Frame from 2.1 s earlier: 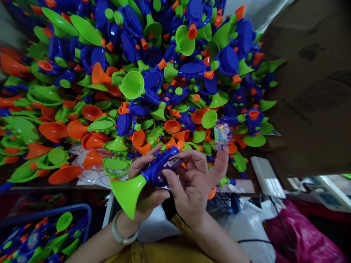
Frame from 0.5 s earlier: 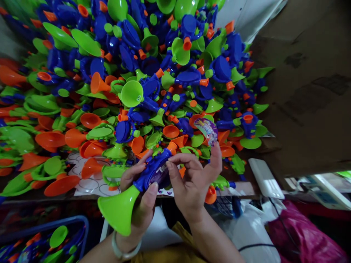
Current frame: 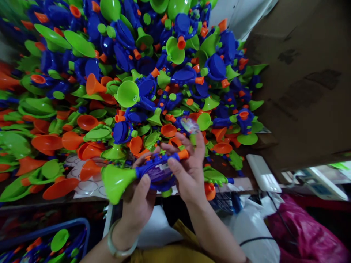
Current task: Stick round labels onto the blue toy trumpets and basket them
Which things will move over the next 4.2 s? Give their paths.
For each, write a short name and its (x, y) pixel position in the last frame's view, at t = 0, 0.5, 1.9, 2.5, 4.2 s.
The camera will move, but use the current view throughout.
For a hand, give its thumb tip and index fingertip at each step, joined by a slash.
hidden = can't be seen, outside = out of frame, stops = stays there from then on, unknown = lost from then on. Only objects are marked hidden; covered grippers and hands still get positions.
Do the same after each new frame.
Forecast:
blue toy trumpet with green bell: (154, 171) (154, 176) (148, 170) (144, 168) outside
white sheet of oval labels: (155, 229) (155, 229) (155, 229) (155, 229) (147, 230)
colorful oval label: (190, 126) (155, 155) (159, 173) (155, 172) hidden
left hand: (147, 173)/(147, 160) (158, 183)/(145, 157) (150, 183)/(140, 163) (146, 178)/(137, 162) outside/(86, 235)
right hand: (176, 154)/(205, 129) (154, 228)/(159, 175) (156, 175)/(168, 168) (154, 172)/(163, 167) (162, 234)/(155, 238)

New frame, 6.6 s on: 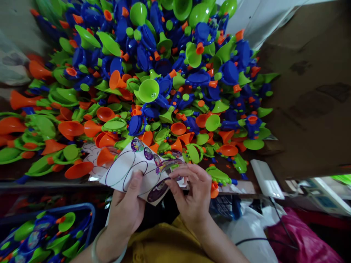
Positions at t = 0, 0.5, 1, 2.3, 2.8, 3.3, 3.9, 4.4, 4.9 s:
blue toy trumpet with green bell: (135, 126) (135, 126) (135, 126) (135, 126) (134, 125) (136, 139) (156, 173) (156, 165) (155, 165)
white sheet of oval labels: (140, 172) (153, 170) (146, 175) (166, 217) (163, 214) stops
colorful oval label: (167, 165) (164, 199) (174, 160) (214, 209) (185, 168) (200, 163) (183, 131) (194, 131) (192, 135)
purple oval label: (158, 191) (155, 197) (163, 190) (187, 212) (172, 190) (163, 204) (167, 183) (162, 170) (159, 170)
left hand: (140, 166)/(135, 155) (144, 168)/(141, 162) (150, 167)/(138, 158) (164, 206)/(164, 208) (141, 132)/(130, 119) (146, 147)/(131, 135) (165, 183)/(162, 162) (161, 179)/(147, 151) (161, 176)/(147, 153)
right hand: (169, 178)/(172, 175) (178, 206)/(170, 207) (167, 183)/(186, 169) (206, 213)/(230, 193) (178, 189)/(194, 164) (173, 193)/(205, 156) (172, 166)/(191, 140) (170, 162)/(198, 144) (169, 164)/(197, 146)

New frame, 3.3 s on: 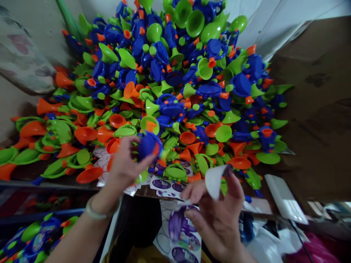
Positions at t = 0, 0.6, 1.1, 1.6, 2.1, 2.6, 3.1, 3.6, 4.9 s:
blue toy trumpet with green bell: (147, 148) (166, 185) (166, 176) (165, 176) (166, 176) (166, 175) (166, 174) (164, 174) (164, 178)
colorful oval label: (216, 180) (196, 143) (207, 142) (205, 147) (205, 146) (203, 144) (201, 141) (199, 142) (198, 152)
purple oval label: (177, 223) (179, 198) (172, 182) (170, 182) (172, 181) (174, 180) (177, 178) (170, 179) (170, 181)
left hand: (155, 156)/(142, 143) (174, 195)/(171, 171) (170, 191)/(156, 160) (171, 188)/(156, 162) (169, 182)/(155, 160) (168, 181)/(156, 161) (166, 182)/(154, 162) (167, 183)/(155, 162) (165, 185)/(155, 169)
right hand: (185, 209)/(223, 173) (184, 180)/(204, 152) (180, 174)/(211, 157) (179, 176)/(210, 159) (180, 175)/(211, 160) (179, 174)/(209, 157) (181, 172)/(206, 153) (178, 173)/(205, 155) (180, 174)/(210, 162)

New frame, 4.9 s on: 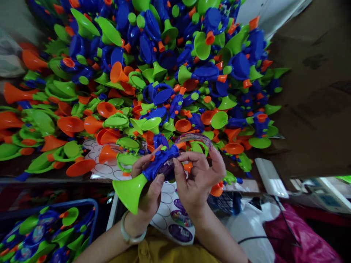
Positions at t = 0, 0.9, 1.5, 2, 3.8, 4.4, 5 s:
blue toy trumpet with green bell: (159, 167) (170, 178) (162, 172) (162, 174) hidden hidden hidden
white sheet of oval labels: (171, 215) (171, 215) (171, 215) (171, 215) (170, 212) (178, 214) (169, 209)
colorful oval label: (195, 139) (177, 162) (165, 179) (164, 180) hidden hidden hidden
colorful oval label: (182, 218) (182, 218) (182, 218) (182, 218) (181, 217) (179, 208) (176, 194)
purple oval label: (180, 204) (180, 204) (180, 204) (180, 204) (182, 204) (176, 199) (167, 190)
left hand: (161, 173)/(150, 158) (177, 206)/(164, 165) (159, 189)/(153, 160) (161, 189)/(153, 161) unknown

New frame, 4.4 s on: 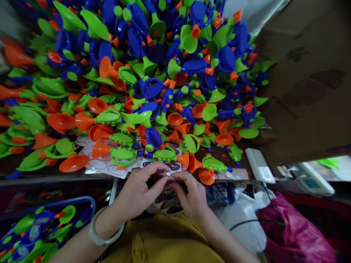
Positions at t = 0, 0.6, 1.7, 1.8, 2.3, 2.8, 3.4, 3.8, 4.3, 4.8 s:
blue toy trumpet with green bell: (154, 138) (154, 138) (154, 138) (154, 138) (155, 137) (140, 157) (153, 163) stops
white sheet of oval labels: (167, 196) (156, 188) (167, 209) (168, 208) (153, 206) stops
colorful oval label: (172, 196) (167, 181) (171, 207) (172, 209) hidden hidden hidden hidden hidden hidden
colorful oval label: hidden hidden hidden (208, 220) (204, 163) (192, 132) (186, 129) (183, 127) (185, 130) (195, 134)
purple oval label: (170, 188) (158, 178) (175, 213) (185, 225) (187, 175) (173, 173) (158, 165) (158, 164) (160, 163) (171, 158)
left hand: (165, 176)/(171, 172) (151, 162)/(148, 160) (163, 178)/(164, 178) (164, 180)/(166, 179) (156, 132)/(147, 135) (131, 146)/(132, 142) (156, 175)/(143, 148) (157, 173)/(145, 148) (156, 169)/(145, 148) (154, 165)/(144, 147)

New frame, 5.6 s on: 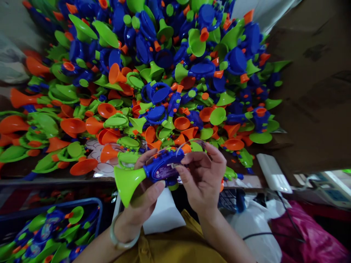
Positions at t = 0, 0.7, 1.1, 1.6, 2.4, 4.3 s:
colorful oval label: (192, 143) (194, 142) (225, 126) (151, 175) (161, 175) hidden
left hand: (164, 178)/(154, 152) (163, 175)/(151, 157) (156, 169)/(151, 154) unknown
right hand: (177, 165)/(202, 145) (177, 163)/(201, 146) (184, 156)/(222, 137) (158, 212)/(180, 169) (170, 168)/(177, 164) (171, 233)/(161, 228)

